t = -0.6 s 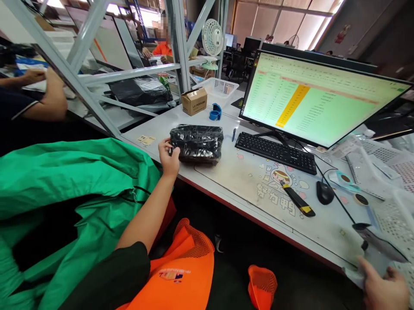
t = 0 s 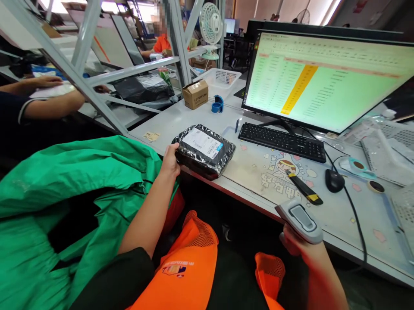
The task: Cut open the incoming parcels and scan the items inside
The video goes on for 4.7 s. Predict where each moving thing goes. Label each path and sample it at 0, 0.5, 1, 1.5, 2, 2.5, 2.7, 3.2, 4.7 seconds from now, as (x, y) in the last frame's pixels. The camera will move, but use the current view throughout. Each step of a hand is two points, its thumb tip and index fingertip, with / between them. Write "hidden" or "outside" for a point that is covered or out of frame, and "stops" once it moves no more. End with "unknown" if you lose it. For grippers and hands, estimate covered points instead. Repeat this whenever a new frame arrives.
black plastic mailer bag: (204, 151) (217, 155) (212, 157) (209, 159) (229, 152) (243, 160) (249, 156) (256, 157) (260, 165)
gray barcode scanner: (300, 224) (341, 231) (380, 233) stops
black and yellow utility knife: (304, 189) (304, 189) (304, 189) (304, 189) (304, 189) (299, 183) (317, 189) (264, 182) (288, 195)
left hand: (177, 140)/(180, 145) (201, 148)/(193, 138) unknown
right hand: (283, 229)/(286, 234) (325, 224)/(326, 223) (320, 175)/(319, 173) (294, 146)/(299, 147) (258, 168)/(256, 156) (301, 189)/(307, 183) (313, 197)/(317, 188) (278, 191)/(278, 181) (287, 201)/(291, 189)

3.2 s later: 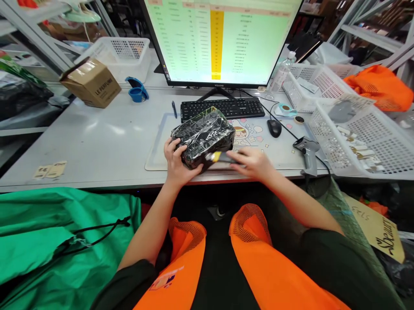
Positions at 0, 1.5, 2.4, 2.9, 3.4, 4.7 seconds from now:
black plastic mailer bag: (203, 138) (210, 144) (210, 147) (195, 156) stops
black and yellow utility knife: (223, 158) (246, 159) (257, 162) (231, 176) (226, 181) (253, 161)
left hand: (204, 164)/(187, 148) (219, 144)/(212, 147) (203, 146)/(194, 148) (179, 175)/(174, 162) (188, 174)/(189, 167) (189, 171)/(192, 164)
right hand: (236, 160)/(234, 151) (246, 166)/(245, 153) (260, 172)/(257, 160) (238, 184)/(232, 173) (233, 191)/(227, 179) (254, 166)/(252, 154)

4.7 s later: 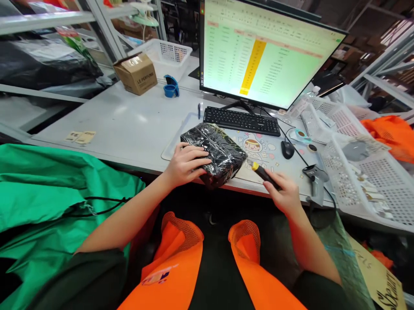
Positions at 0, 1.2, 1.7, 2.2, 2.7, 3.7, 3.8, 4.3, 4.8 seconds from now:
black plastic mailer bag: (215, 153) (243, 159) (234, 151) (227, 146) (229, 151) (210, 153) (210, 154) (211, 146) (220, 150)
black and yellow utility knife: (264, 175) (278, 168) stops
left hand: (206, 168)/(210, 162) (267, 156)/(255, 158) (239, 133)/(228, 139) (232, 151)/(217, 156) (231, 161)/(218, 166) (223, 146)/(215, 148) (221, 147)/(212, 148) (211, 183)/(198, 182) (205, 171)/(190, 169)
right hand: (265, 179)/(265, 168) (262, 158)/(260, 159) (241, 139)/(241, 145) (234, 155)/(240, 162) (234, 169)/(243, 175) (227, 144)/(226, 148) (225, 145)/(224, 150) (215, 177)/(220, 183) (231, 179)/(241, 184)

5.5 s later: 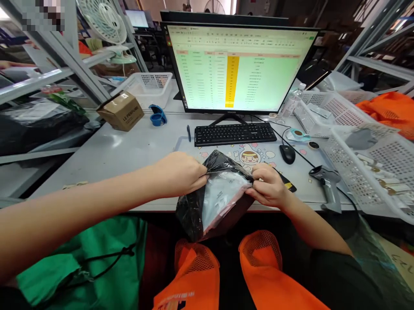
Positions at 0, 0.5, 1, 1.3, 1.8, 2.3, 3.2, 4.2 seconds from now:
black plastic mailer bag: (212, 198) (220, 200) (220, 211) (219, 215) (198, 219) (212, 227) (228, 224) (238, 210)
clear plastic bag: (223, 198) (218, 187) (224, 176) (217, 184) (214, 184) (234, 184) (242, 195) (238, 177)
pink and white product box: (222, 202) (218, 192) (223, 181) (218, 189) (209, 189) (225, 192) (237, 200) (234, 184)
left hand: (205, 175)/(191, 182) (179, 167)/(160, 175) unknown
right hand: (247, 190)/(256, 195) (256, 183)/(265, 191) (227, 171)/(233, 147) (218, 171)/(215, 164) (241, 175)/(240, 180) (260, 179)/(263, 163) (252, 198)/(247, 198) (253, 183)/(258, 189)

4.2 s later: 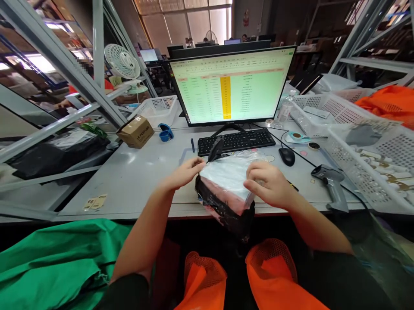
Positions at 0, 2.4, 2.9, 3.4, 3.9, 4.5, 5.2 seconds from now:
black plastic mailer bag: (226, 205) (112, 176) stops
clear plastic bag: (230, 178) (239, 160) (245, 169) (253, 161) (242, 156) (217, 168) (216, 159)
pink and white product box: (226, 185) (241, 170) (237, 174) (233, 169) (234, 172) (228, 178) (210, 177)
left hand: (209, 165)/(205, 169) (221, 151)/(215, 136) (251, 129)/(250, 126) (227, 132)/(216, 133) (195, 130)/(192, 127) (180, 122)/(184, 129) (203, 129)/(196, 108)

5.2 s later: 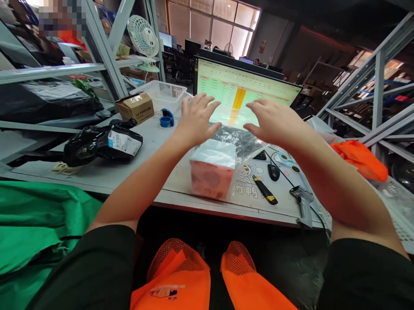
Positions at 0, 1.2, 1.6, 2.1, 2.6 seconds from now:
clear plastic bag: (223, 155) (216, 168) (213, 174) (222, 177) (221, 185)
pink and white product box: (213, 171) (211, 171) (210, 174) (222, 175) (234, 162)
left hand: (220, 126)/(220, 107) (204, 185)/(210, 164) (206, 187)/(202, 176) (215, 183)/(208, 157) (202, 158)/(206, 164)
right hand: (241, 126)/(242, 111) (225, 156)/(224, 156) (211, 179)/(208, 157) (233, 185)/(220, 163) (247, 166)/(239, 134)

